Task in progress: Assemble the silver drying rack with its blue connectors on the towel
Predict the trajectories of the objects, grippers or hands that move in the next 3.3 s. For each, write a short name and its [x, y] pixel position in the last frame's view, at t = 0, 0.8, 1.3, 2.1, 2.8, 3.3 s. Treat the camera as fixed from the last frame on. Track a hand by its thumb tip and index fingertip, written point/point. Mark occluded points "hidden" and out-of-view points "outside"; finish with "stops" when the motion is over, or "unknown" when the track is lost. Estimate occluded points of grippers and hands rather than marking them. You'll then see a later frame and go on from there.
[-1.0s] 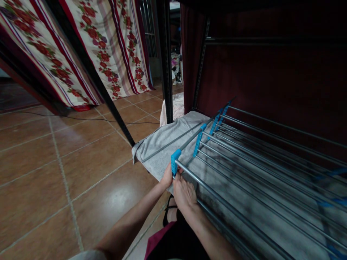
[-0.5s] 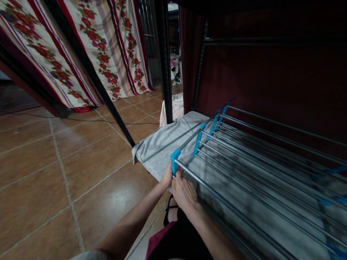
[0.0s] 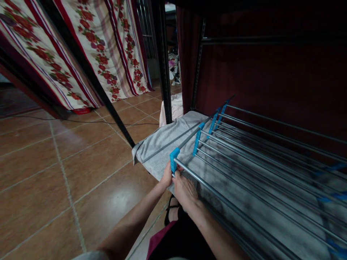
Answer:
silver metal rod: [227, 233] [226, 225] [229, 230] [234, 230] stops
left hand: [174, 158]/[177, 165] [174, 158]/[178, 167] [177, 159]/[179, 168] [177, 184]/[180, 182] [178, 188]/[182, 185] [179, 188]/[184, 184]
right hand: [175, 178]/[175, 176] [180, 178]/[180, 169] [180, 179]/[181, 167] [209, 210]/[204, 205] [210, 215]/[208, 210] [209, 216]/[209, 210]

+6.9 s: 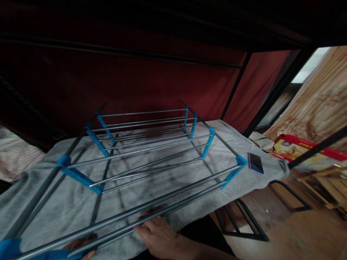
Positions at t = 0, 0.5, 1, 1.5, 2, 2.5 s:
silver metal rod: [168, 209] [152, 214] [152, 214] hidden hidden hidden
silver metal rod: [156, 165] [156, 165] [156, 165] [158, 171] [155, 164] [154, 157]

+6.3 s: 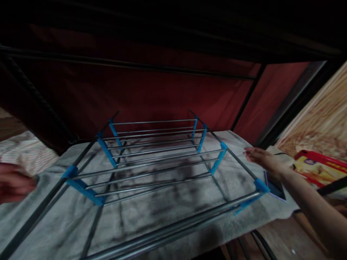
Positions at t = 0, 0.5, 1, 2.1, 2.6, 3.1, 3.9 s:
silver drying rack with blue connectors: [162, 162] [162, 156] [163, 155] [164, 154] [161, 157] [156, 161] [156, 161]
silver metal rod: [160, 181] [160, 182] [160, 180] [161, 178] [158, 176] [156, 175] [163, 179]
right hand: [247, 152]/[244, 151] [211, 179]/[210, 172] [210, 173]/[210, 168] [211, 169]/[211, 166] unknown

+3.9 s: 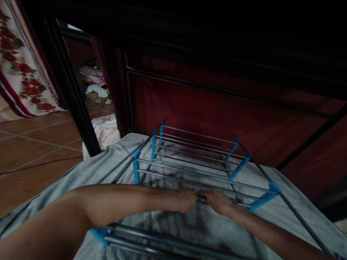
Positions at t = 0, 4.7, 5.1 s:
silver drying rack with blue connectors: [196, 170] [189, 170] [190, 168]
right hand: [208, 199]/[205, 200] [254, 222]/[245, 210] [254, 221]/[244, 207]

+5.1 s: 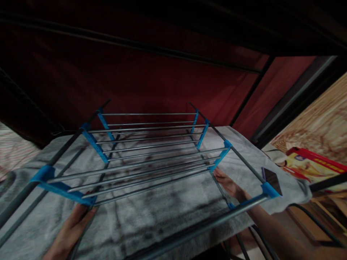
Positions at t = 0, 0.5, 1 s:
silver drying rack with blue connectors: [155, 156] [163, 160] [163, 158]

